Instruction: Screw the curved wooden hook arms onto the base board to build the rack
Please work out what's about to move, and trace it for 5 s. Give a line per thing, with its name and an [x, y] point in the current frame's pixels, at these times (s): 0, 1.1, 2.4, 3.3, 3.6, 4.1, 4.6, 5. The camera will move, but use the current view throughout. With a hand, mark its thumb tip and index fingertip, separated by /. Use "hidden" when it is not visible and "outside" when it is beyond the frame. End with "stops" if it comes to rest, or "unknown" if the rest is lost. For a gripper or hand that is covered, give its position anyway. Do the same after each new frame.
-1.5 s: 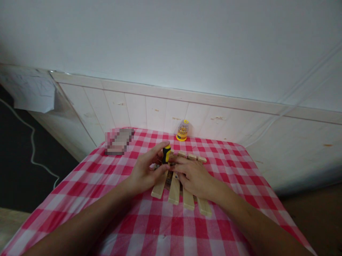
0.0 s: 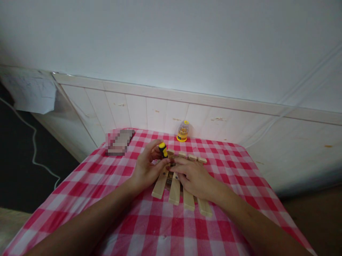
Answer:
left hand: [168, 159]/[162, 142] [170, 163]/[162, 141] [170, 164]/[162, 144] [168, 163]/[166, 138] [168, 156]/[158, 135] [171, 158]/[164, 142] [167, 158]/[165, 139] [168, 158]/[159, 134]

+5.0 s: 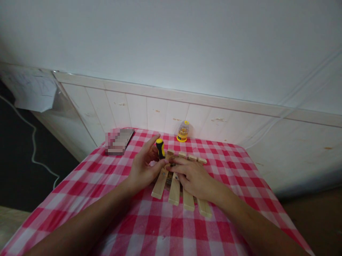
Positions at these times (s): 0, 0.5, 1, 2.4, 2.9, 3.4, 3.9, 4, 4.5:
yellow and black screwdriver: [161, 150] [164, 153] [167, 155] [164, 149] [162, 152] [163, 153] [167, 156] [167, 156] [160, 148]
left hand: [168, 158]/[159, 134] [171, 164]/[164, 140] [170, 166]/[170, 142] [168, 158]/[167, 142] [169, 161]/[162, 147] [172, 164]/[164, 142] [170, 166]/[170, 145] [170, 166]/[170, 145] [168, 155]/[157, 138]

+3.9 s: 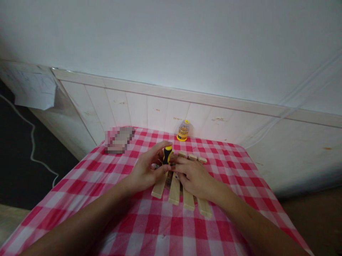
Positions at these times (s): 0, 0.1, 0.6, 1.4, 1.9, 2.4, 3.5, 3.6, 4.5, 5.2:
yellow and black screwdriver: [167, 155] [168, 155] [160, 147] [164, 149] [161, 148] [164, 152] [167, 153] [163, 150] [167, 149] [162, 151]
left hand: [170, 165]/[170, 145] [170, 165]/[171, 144] [169, 154]/[158, 137] [170, 158]/[164, 141] [168, 156]/[163, 142] [170, 162]/[164, 138] [169, 163]/[167, 140] [168, 159]/[162, 137] [168, 157]/[165, 137] [169, 161]/[161, 137]

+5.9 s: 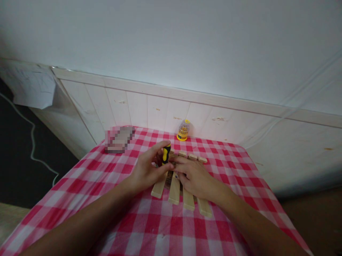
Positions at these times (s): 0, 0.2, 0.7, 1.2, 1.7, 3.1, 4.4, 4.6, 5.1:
yellow and black screwdriver: [166, 155] [167, 154] [159, 146] [162, 147] [165, 148] [156, 125] [235, 177] [253, 197] [226, 209]
left hand: [172, 164]/[169, 143] [170, 163]/[170, 142] [166, 154]/[156, 131] [170, 155]/[160, 134] [169, 157]/[164, 136] [160, 140]/[157, 126] [164, 172]/[170, 165] [164, 180]/[168, 174] [166, 192]/[169, 182]
right hand: [178, 170]/[165, 172] [178, 171]/[165, 173] [179, 171]/[164, 171] [179, 171]/[164, 170] [178, 170]/[164, 170] [191, 147]/[182, 141] [236, 164]/[236, 172] [236, 190]/[241, 193] [212, 198]/[207, 191]

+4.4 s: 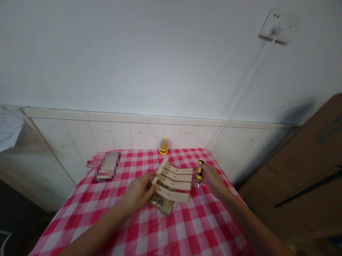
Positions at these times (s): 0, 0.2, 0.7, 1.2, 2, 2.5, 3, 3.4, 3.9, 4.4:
yellow and black screwdriver: [200, 173] [210, 182] [198, 195] [201, 192] [179, 179] [176, 178] [178, 180] stops
left hand: [154, 184]/[158, 177] [155, 190]/[157, 185] [158, 199]/[159, 191] [158, 198]/[158, 193] [157, 195]/[159, 191] [157, 196]/[159, 191] [157, 196]/[160, 190] [156, 196]/[160, 191] stops
right hand: [199, 165]/[201, 169] [201, 181]/[205, 182] [188, 190]/[186, 188] [194, 187]/[194, 184] [179, 180]/[178, 172] [178, 178]/[173, 169] [178, 178]/[179, 175] [179, 178]/[177, 170] [181, 179]/[178, 172] [181, 180]/[179, 173]

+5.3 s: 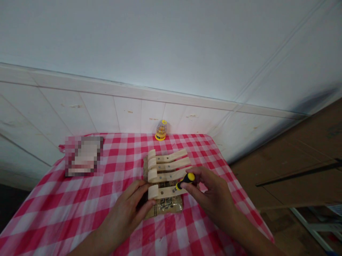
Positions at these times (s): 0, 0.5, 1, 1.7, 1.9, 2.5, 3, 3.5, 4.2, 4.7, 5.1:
yellow and black screwdriver: [184, 181] [186, 183] [175, 184] [172, 185] [173, 185] [184, 184] [184, 184] [219, 189] [204, 188] [207, 185] [184, 180]
left hand: [153, 198]/[155, 186] [152, 198]/[155, 186] [152, 199]/[155, 188] [152, 198]/[154, 188] [152, 198]/[155, 187] [152, 198]/[155, 188] [152, 199]/[155, 187] [156, 205]/[155, 186] [156, 204]/[155, 189] [154, 200]/[155, 189] [153, 198]/[155, 186]
right hand: [184, 181]/[185, 178] [182, 182]/[189, 180] [173, 185]/[174, 177] [166, 186]/[173, 181] [171, 183]/[178, 180] [184, 182]/[185, 177] [176, 180]/[192, 183] [209, 174]/[209, 173] [191, 186]/[189, 181] [209, 177]/[204, 166] [185, 177]/[183, 170]

